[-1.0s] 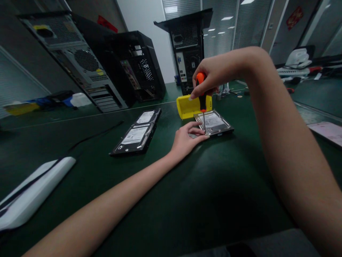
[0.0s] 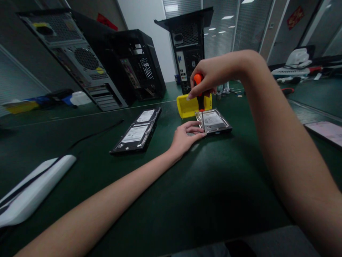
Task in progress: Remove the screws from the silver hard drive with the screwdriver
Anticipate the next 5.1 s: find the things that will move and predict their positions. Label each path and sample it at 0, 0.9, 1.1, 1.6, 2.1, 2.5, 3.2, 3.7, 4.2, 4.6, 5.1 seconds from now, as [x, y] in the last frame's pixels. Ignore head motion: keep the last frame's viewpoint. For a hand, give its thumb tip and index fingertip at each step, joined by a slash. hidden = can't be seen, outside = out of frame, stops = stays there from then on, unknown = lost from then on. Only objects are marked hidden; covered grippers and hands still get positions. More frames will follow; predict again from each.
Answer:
orange and black screwdriver: [200, 101] [200, 100] [200, 99] [203, 94] [202, 96] stops
left hand: [206, 135]/[202, 123] [205, 133]/[201, 122] [205, 134]/[201, 123] [204, 133]/[201, 125] [204, 133]/[203, 127] [203, 135]/[200, 124] [196, 138]/[197, 137] [199, 134]/[200, 132] [198, 135]/[201, 132] [199, 136]/[202, 133] [200, 137]/[200, 131]
right hand: [189, 102]/[198, 95] [189, 100]/[196, 94] [190, 100]/[197, 93] [191, 91]/[199, 87] [192, 96]/[199, 89] [193, 97]/[198, 91] [193, 94]/[199, 90] [194, 95]/[200, 90] [195, 96]/[200, 90] [195, 98]/[200, 91] [193, 95]/[199, 89]

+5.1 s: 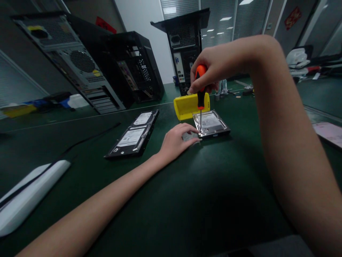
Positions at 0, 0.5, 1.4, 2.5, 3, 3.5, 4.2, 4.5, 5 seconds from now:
orange and black screwdriver: [201, 98] [198, 100] [199, 101] [193, 103] stops
left hand: [199, 140]/[199, 134] [205, 137]/[202, 133] stops
right hand: [191, 96]/[197, 90] [188, 99]/[193, 94] [188, 99]/[196, 95] [175, 84]/[186, 96] [173, 88]/[186, 97] [175, 86]/[185, 94] [185, 92]/[188, 97] [179, 93]/[191, 99] [176, 94]/[189, 100]

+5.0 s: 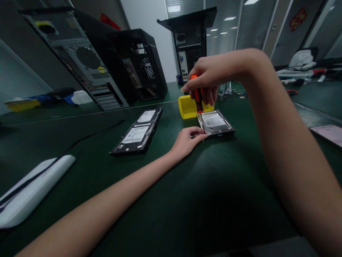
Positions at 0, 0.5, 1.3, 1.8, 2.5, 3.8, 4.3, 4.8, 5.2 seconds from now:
right hand: [184, 93]/[195, 99] [184, 91]/[195, 98] [183, 90]/[195, 97] [191, 86]/[193, 95] [185, 88]/[193, 96] [193, 84]/[192, 97] [192, 91]/[190, 96] [187, 89]/[192, 97] [194, 82]/[197, 95]

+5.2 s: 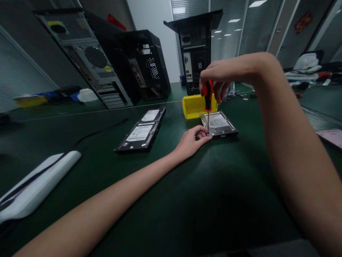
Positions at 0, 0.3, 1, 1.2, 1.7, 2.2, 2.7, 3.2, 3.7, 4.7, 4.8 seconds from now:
right hand: [200, 83]/[201, 96] [202, 92]/[200, 100] [193, 89]/[195, 99] [191, 91]/[194, 100] [190, 89]/[196, 99] [198, 89]/[195, 96] [193, 89]/[196, 98] [192, 90]/[196, 98] [186, 78]/[193, 96] [189, 95]/[191, 101] [188, 94]/[189, 99]

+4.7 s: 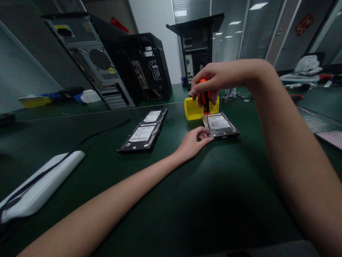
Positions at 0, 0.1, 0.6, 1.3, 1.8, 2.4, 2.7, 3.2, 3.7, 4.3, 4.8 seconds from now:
right hand: [192, 96]/[194, 102] [192, 96]/[192, 100] [185, 87]/[194, 98] [192, 89]/[198, 102] [191, 93]/[193, 100] [190, 93]/[195, 98] [186, 84]/[196, 99] [194, 91]/[194, 97] [190, 94]/[196, 101] [194, 83]/[195, 98] [192, 88]/[194, 99]

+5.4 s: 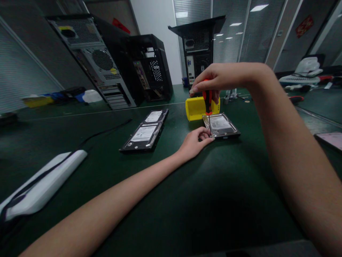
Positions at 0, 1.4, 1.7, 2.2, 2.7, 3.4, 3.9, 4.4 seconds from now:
right hand: [193, 94]/[193, 97] [190, 92]/[202, 97] [191, 89]/[208, 96] [193, 92]/[205, 96] [194, 84]/[204, 98] [194, 89]/[205, 98] [195, 92]/[200, 97] [187, 85]/[206, 98]

